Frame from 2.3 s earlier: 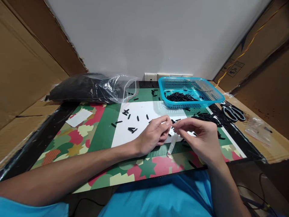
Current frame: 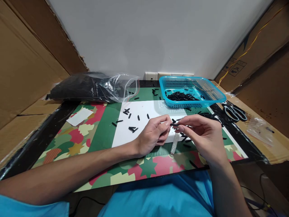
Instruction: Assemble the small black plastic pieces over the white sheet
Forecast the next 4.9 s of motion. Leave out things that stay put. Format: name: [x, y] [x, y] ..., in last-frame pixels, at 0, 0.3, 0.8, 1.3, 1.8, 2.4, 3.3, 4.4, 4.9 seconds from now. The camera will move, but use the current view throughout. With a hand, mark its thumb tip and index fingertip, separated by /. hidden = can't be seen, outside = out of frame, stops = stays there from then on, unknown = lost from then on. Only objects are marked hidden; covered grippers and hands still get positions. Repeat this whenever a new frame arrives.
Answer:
left hand: [173, 121]/[166, 131] [174, 121]/[167, 130] [172, 121]/[169, 129] [173, 122]/[168, 129] [171, 116]/[168, 131] [164, 110]/[172, 123] [174, 120]/[169, 131] [172, 117]/[170, 129] [174, 119]/[168, 130]
right hand: [178, 126]/[178, 124] [178, 126]/[178, 124] [177, 126]/[177, 125] [177, 127]/[176, 125] [194, 98]/[195, 93] [160, 141]/[157, 139] [177, 123]/[173, 124] [179, 120]/[176, 122] [177, 122]/[176, 121]

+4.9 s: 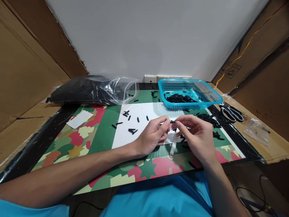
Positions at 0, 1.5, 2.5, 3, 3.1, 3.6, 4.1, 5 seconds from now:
small black plastic piece: [173, 122] [173, 122] [190, 101] hidden hidden hidden hidden hidden
small black plastic piece: hidden hidden hidden hidden hidden hidden [158, 135] [174, 128]
left hand: [173, 121]/[167, 131] [170, 119]/[169, 130] [169, 118]/[169, 125] [162, 108]/[160, 114] [161, 107]/[159, 111] [162, 108]/[160, 107] [162, 107]/[161, 112] [174, 122]/[170, 134]
right hand: [176, 123]/[175, 122] [177, 125]/[176, 124] [193, 103]/[190, 103] [162, 134]/[160, 137] [157, 137]/[154, 138] [158, 134]/[154, 136] [161, 137]/[160, 139] [179, 130]/[177, 135]

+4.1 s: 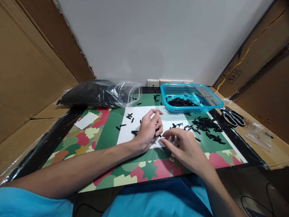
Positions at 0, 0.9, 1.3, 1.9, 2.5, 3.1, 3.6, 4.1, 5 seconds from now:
small black plastic piece: [160, 136] [176, 130] [175, 128] [175, 127] [175, 129] [173, 129] hidden hidden hidden
left hand: [165, 110]/[163, 114] [176, 124]/[172, 136] [175, 123]/[168, 134] [175, 122]/[168, 133] [172, 126]/[170, 132] [171, 131]/[168, 134] [164, 118]/[165, 124] [161, 111]/[168, 121] [173, 120]/[168, 130]
right hand: [163, 139]/[162, 141] [180, 132]/[179, 137] [178, 129]/[178, 137] [179, 130]/[178, 130] [180, 132]/[178, 132] [178, 131]/[176, 132] [190, 101]/[194, 90] [158, 141]/[153, 138] [176, 126]/[173, 126]

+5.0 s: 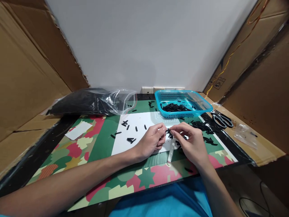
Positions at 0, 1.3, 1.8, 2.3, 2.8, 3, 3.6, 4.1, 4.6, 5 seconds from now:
small black plastic piece: [168, 130] [170, 127] [170, 128] [170, 129] [169, 128] [170, 128] [170, 128] [170, 128] [169, 129] [178, 113]
left hand: [169, 126]/[165, 135] [168, 124]/[165, 132] [169, 125]/[165, 133] [169, 125]/[165, 132] [169, 125]/[165, 131] [169, 125]/[166, 131] [169, 126]/[166, 130] [168, 126]/[166, 130] [168, 126]/[166, 130] [164, 121]/[165, 127]
right hand: [172, 131]/[168, 131] [174, 130]/[172, 130] [174, 131]/[172, 130] [174, 131]/[172, 130] [173, 130]/[171, 130] [174, 130]/[172, 129] [175, 131]/[173, 130] [174, 131]/[173, 131] [173, 132]/[172, 132] [180, 113]/[179, 115]

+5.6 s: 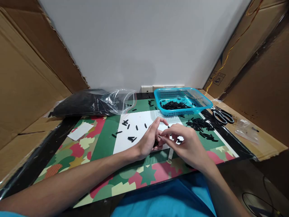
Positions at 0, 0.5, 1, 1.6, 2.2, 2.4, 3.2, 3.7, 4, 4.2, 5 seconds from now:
left hand: [161, 119]/[168, 126] [162, 119]/[170, 127] [170, 124]/[172, 135] [171, 128]/[168, 141] [172, 129]/[164, 142] [172, 129]/[163, 140] [165, 124]/[158, 133] [167, 122]/[161, 135] [170, 125]/[164, 135] [169, 125]/[164, 134] [171, 127]/[166, 136]
right hand: [164, 137]/[161, 139] [160, 145]/[158, 146] [162, 147]/[162, 149] [173, 131]/[173, 134] [160, 161]/[172, 167] [160, 156]/[160, 161] [158, 141]/[159, 147] [171, 130]/[174, 131] [174, 130]/[172, 131] [173, 131]/[171, 132] [171, 133]/[168, 134]

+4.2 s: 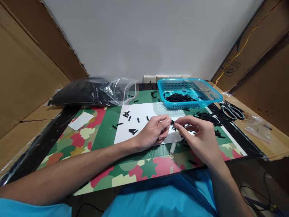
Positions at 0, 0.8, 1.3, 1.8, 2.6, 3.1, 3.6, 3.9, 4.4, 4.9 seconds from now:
left hand: [173, 118]/[166, 128] [174, 121]/[169, 130] [174, 120]/[171, 129] [176, 123]/[173, 130] [177, 127]/[173, 130] [177, 126]/[173, 131] [177, 125]/[173, 129] [178, 128]/[172, 131] [179, 131]/[174, 135] [179, 130]/[173, 133]
right hand: [177, 125]/[174, 126] [175, 127]/[170, 128] [176, 127]/[173, 126] [176, 125]/[175, 126] [180, 124]/[177, 123] [182, 123]/[180, 124] [177, 124]/[176, 133] [176, 126]/[175, 134] [178, 128]/[177, 138] [178, 129]/[177, 136]

